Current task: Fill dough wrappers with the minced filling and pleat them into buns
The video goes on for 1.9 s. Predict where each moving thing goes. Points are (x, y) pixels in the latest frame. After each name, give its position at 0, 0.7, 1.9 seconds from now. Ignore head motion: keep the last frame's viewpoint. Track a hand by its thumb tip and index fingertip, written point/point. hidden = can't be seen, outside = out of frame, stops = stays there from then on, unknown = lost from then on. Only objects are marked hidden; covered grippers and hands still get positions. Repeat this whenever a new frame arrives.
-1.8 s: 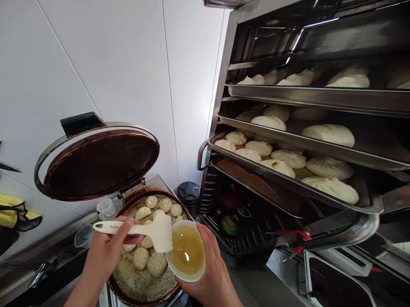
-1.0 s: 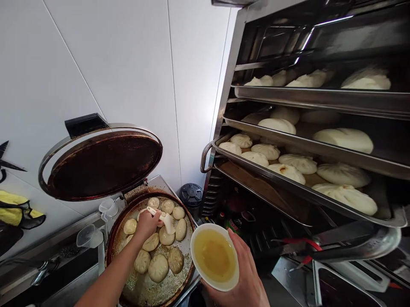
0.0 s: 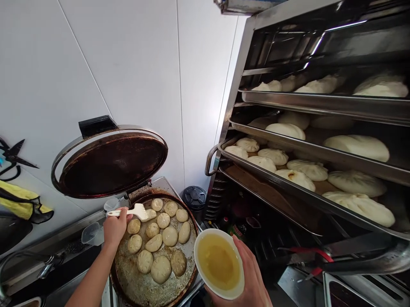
white pastry brush: (131, 212) (130, 252) (128, 252)
white bowl of oil: (219, 263) hidden (195, 268)
left hand: (130, 208)/(129, 212) (133, 260)/(140, 256) (121, 245)/(124, 245)

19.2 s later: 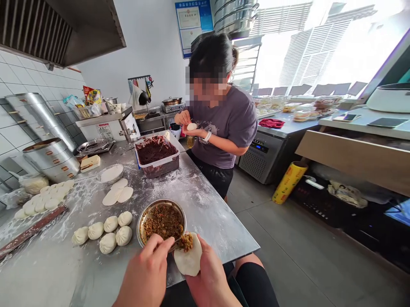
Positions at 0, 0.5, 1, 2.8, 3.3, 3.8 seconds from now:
round dough wrapper: (188, 255) (201, 269) (208, 276) (198, 274) (206, 276) (183, 265)
flat metal filling spatula: (173, 246) hidden hidden hidden (143, 236) (148, 243)
right hand: (192, 233)/(187, 232) (207, 244)/(196, 240) (208, 250)/(202, 243) (204, 245)/(192, 246) (207, 252)/(202, 250) (188, 241)/(182, 244)

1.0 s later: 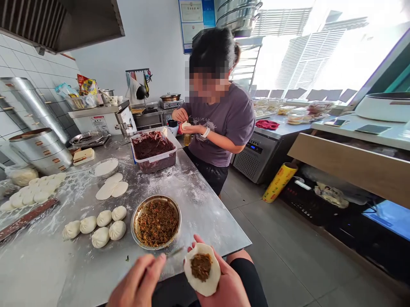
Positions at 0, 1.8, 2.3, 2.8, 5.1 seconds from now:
round dough wrapper: (202, 269) (192, 266) (200, 269) (178, 257) (182, 249)
flat metal filling spatula: hidden hidden (139, 229) (144, 236) (148, 241)
right hand: (204, 243)/(197, 237) (199, 239)/(188, 239) (202, 245)/(197, 243) (183, 235)/(177, 237) (184, 231)/(181, 221)

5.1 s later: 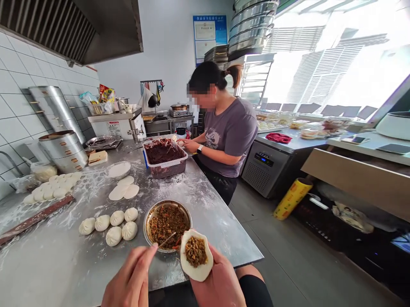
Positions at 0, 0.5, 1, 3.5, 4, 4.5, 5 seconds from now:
round dough wrapper: (196, 255) (199, 292) (210, 301) outside outside outside outside
flat metal filling spatula: (163, 243) (167, 256) (172, 270) hidden hidden outside outside
right hand: (198, 237)/(195, 228) (208, 263)/(196, 263) (210, 268)/(201, 265) (213, 275)/(197, 275) outside outside outside

